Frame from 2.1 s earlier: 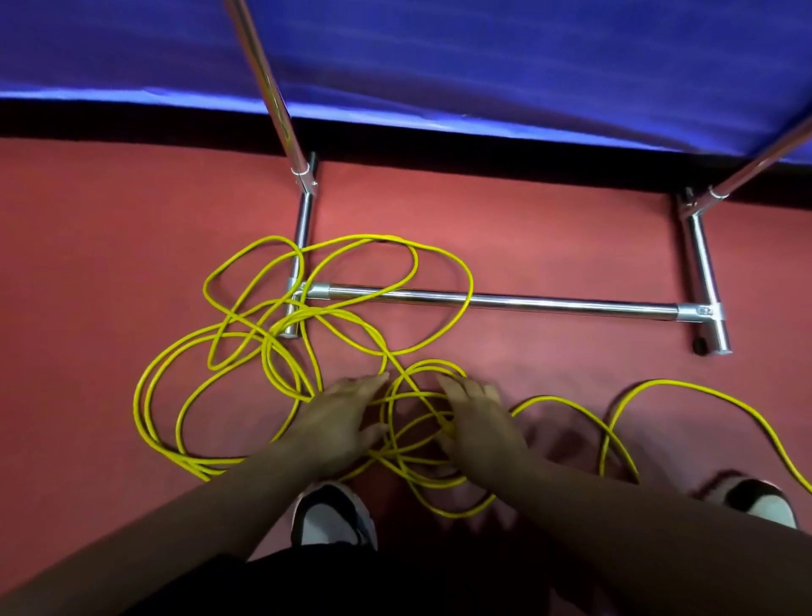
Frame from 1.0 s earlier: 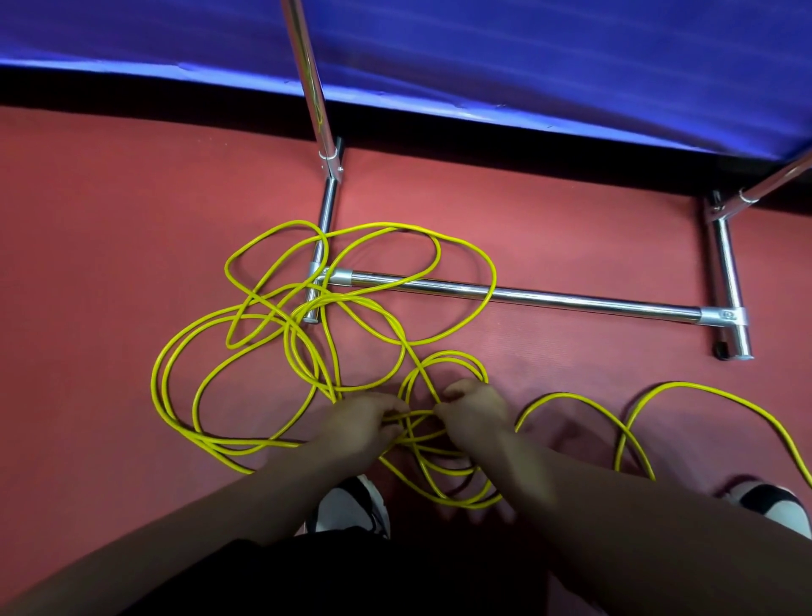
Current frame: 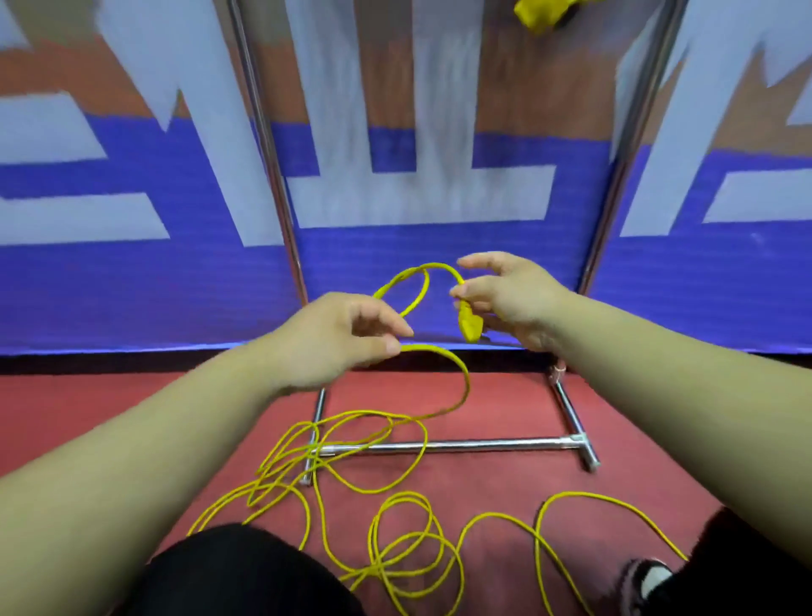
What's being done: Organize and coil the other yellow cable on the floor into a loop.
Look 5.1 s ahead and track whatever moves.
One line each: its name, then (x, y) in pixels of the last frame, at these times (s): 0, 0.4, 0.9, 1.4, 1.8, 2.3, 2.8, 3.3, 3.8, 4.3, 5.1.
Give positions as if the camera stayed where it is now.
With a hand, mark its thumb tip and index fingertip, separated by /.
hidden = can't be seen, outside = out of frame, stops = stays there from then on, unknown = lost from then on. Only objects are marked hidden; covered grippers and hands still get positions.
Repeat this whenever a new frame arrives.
long yellow power cable with plug: (425, 348) (496, 387) (476, 434) (432, 393) (433, 411) (443, 402) (448, 399) (439, 380) (443, 399) (443, 415) (463, 400)
left hand: (395, 350)/(406, 342) (435, 295)/(426, 260) (483, 323)/(487, 325) (439, 271)/(452, 269) (407, 270)/(421, 269) (410, 272)/(426, 267) (421, 291)/(427, 278) (352, 263)/(357, 249) (381, 266)/(380, 245) (377, 243)/(384, 223) (430, 297)/(430, 277)
right hand: (455, 295)/(455, 269) (566, 241)/(554, 215) (586, 254)/(575, 234) (529, 296)/(526, 294) (496, 310)/(495, 305) (490, 306)/(490, 285) (494, 302)/(497, 294) (512, 279)/(515, 283) (519, 288)/(513, 298) (511, 312)/(506, 320) (515, 273)/(507, 285)

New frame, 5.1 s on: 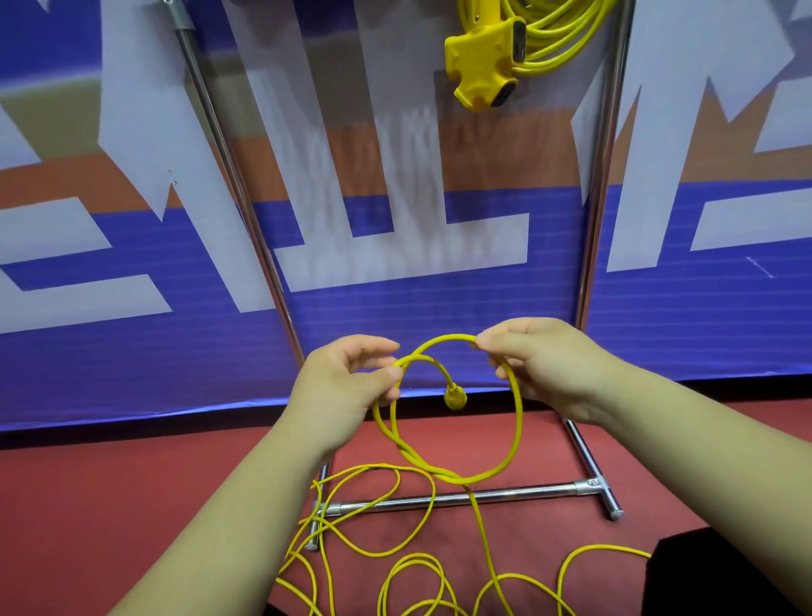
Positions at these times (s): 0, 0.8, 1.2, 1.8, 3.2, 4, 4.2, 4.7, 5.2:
long yellow power cable with plug: (438, 472) (429, 489) (398, 468) (443, 469) (399, 510) (407, 453) (403, 438) (424, 483) (419, 451)
left hand: (394, 370)/(394, 350) (398, 362)/(404, 354) (378, 360)/(386, 360) (429, 388)/(399, 325) (389, 412)/(391, 396) (360, 334)/(364, 310) (329, 348)/(332, 326) (409, 397)/(404, 403) (362, 345)/(368, 358)
right hand: (477, 339)/(472, 350) (457, 360)/(446, 364) (493, 351)/(483, 350) (499, 311)/(486, 303) (504, 343)/(502, 338) (406, 482)/(406, 467) (422, 467)/(428, 467) (423, 387)/(427, 387) (412, 437)/(437, 380)

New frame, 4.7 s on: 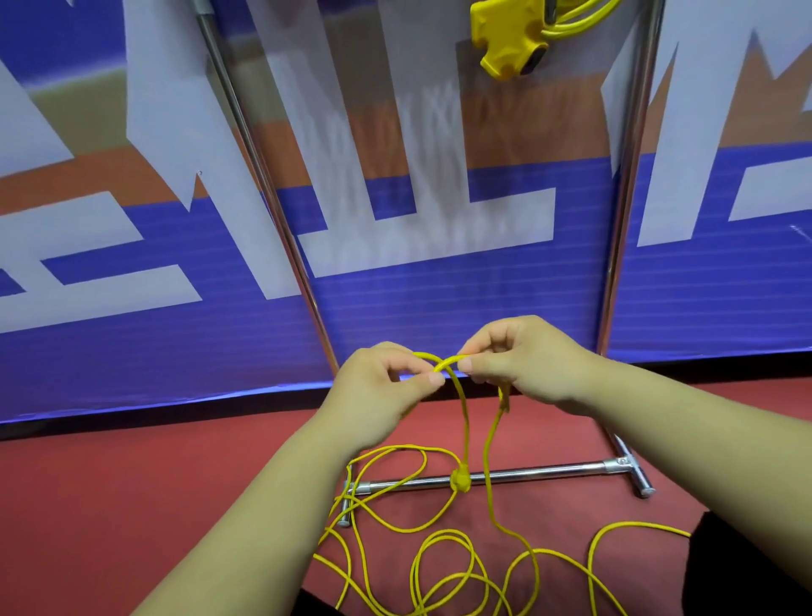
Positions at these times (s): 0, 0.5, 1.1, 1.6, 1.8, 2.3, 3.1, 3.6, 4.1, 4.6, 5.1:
long yellow power cable with plug: (462, 457) (454, 427) (494, 421) (449, 395) (467, 411) (477, 449) (438, 438) (429, 451) (381, 462) (394, 487) (426, 417)
left hand: (443, 375)/(439, 380) (396, 323)/(402, 337) (369, 352)/(370, 341) (331, 357)/(335, 337) (336, 352)/(346, 332) (411, 371)/(435, 347) (363, 320)/(378, 308) (379, 330)/(394, 317) (384, 380)/(392, 384) (385, 382)/(382, 406) (383, 311)/(402, 304)
right hand: (456, 364)/(461, 364) (446, 414)/(468, 359) (467, 359)/(460, 359) (488, 360)/(495, 370) (503, 388)/(534, 403) (469, 396)/(461, 359) (492, 394)/(488, 373) (476, 385)/(476, 392) (541, 296)/(535, 307) (555, 293)/(548, 298) (525, 309)/(523, 303)

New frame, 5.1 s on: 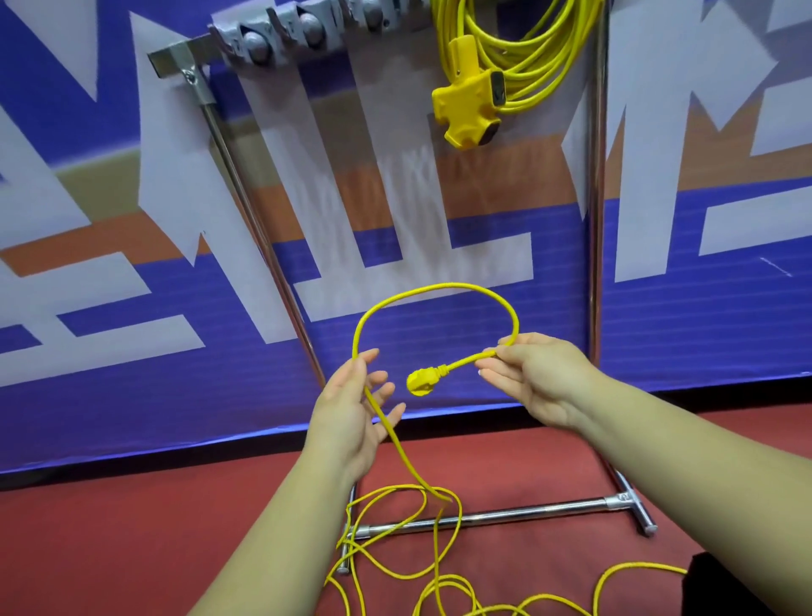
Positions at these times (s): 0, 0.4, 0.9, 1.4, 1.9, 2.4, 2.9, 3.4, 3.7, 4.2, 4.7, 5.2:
long yellow power cable with plug: (406, 460) (413, 481) (415, 430) (469, 359) (451, 355) (399, 393) (408, 514) (419, 490) (412, 518) (413, 506) (402, 483) (367, 447)
left hand: (364, 358)/(382, 352) (357, 356)/(375, 350) (322, 349)/(328, 352) (389, 439)/(400, 369) (408, 360)/(423, 367) (365, 355)/(367, 355) (412, 389)/(427, 398) (393, 387)/(412, 385) (408, 396)/(421, 408) (412, 400)/(409, 419) (344, 349)/(345, 374) (273, 342)/(283, 358)
right hand: (497, 352)/(496, 346) (457, 382)/(458, 382) (419, 395)/(420, 397) (465, 321)/(467, 321) (458, 337)/(460, 341) (413, 397)/(428, 402) (438, 384)/(440, 354) (494, 335)/(491, 342) (463, 382)/(464, 396) (491, 317)/(485, 333) (478, 358)/(492, 359) (404, 488)/(420, 478)

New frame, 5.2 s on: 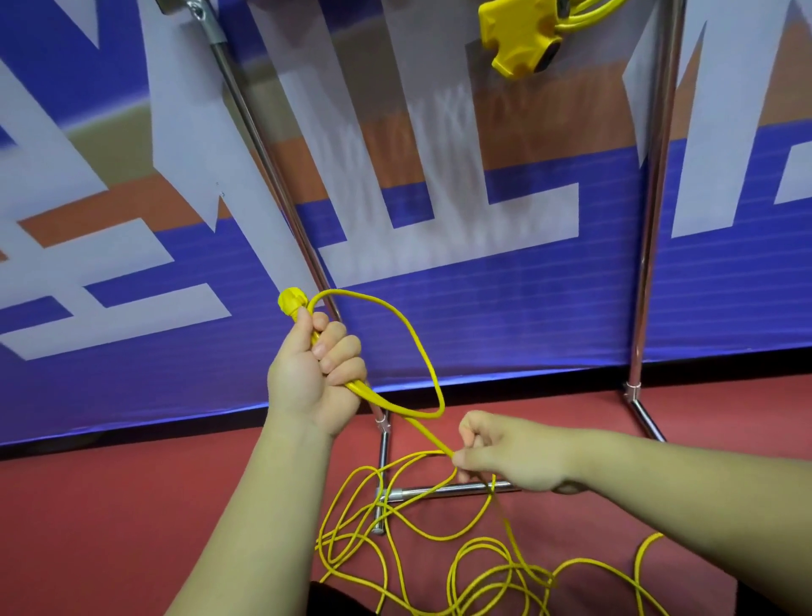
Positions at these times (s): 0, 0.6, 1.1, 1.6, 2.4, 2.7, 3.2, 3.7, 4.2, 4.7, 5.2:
long yellow power cable with plug: (412, 417) (398, 463) (450, 463) (398, 376) (488, 426) (480, 424) (495, 434) (506, 429) (477, 395) (437, 403) (455, 436)
left hand: (307, 307)/(319, 324) (395, 362)/(397, 368) (456, 360)/(456, 368) (304, 296)/(308, 301) (403, 303)/(416, 319) (404, 305)/(417, 325) (464, 336)/(478, 350) (469, 327)/(491, 334) (388, 307)/(396, 314) (399, 304)/(411, 310) (429, 322)/(443, 333)
right hand: (450, 459)/(467, 449) (471, 367)/(472, 374) (476, 341)/(478, 344) (535, 382)/(534, 385) (575, 364)/(564, 355) (598, 330)/(589, 322) (563, 314)/(554, 299) (499, 336)/(509, 332) (503, 437)/(502, 415) (508, 397)/(516, 399) (503, 342)/(493, 332)

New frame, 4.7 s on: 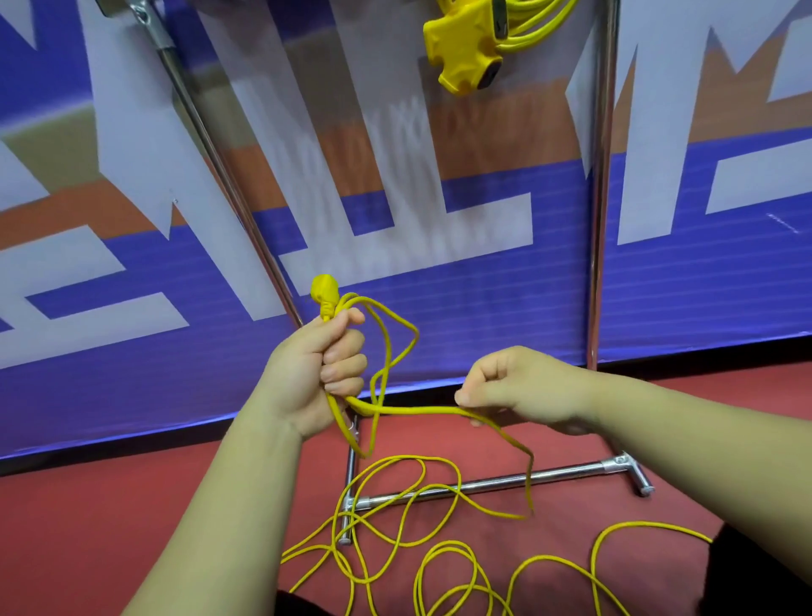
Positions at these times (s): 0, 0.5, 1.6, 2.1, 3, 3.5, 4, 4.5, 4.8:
long yellow power cable with plug: (387, 410) (403, 443) (399, 429) (404, 410) (392, 394) (402, 379) (368, 402) (426, 435) (421, 416)
left hand: (348, 313)/(360, 319) (375, 331)/(390, 341) (369, 342)/(385, 349) (332, 298)/(341, 301) (294, 296)/(304, 286) (312, 284)/(314, 286) (325, 318)/(333, 316) (444, 370)/(446, 367) (391, 315)/(395, 315)
right hand: (457, 402)/(465, 404) (452, 349)/(444, 338) (488, 315)/(495, 311) (389, 444)/(394, 383) (402, 355)/(398, 339) (420, 407)/(423, 359) (466, 387)/(467, 379) (456, 346)/(459, 345) (478, 331)/(475, 324)

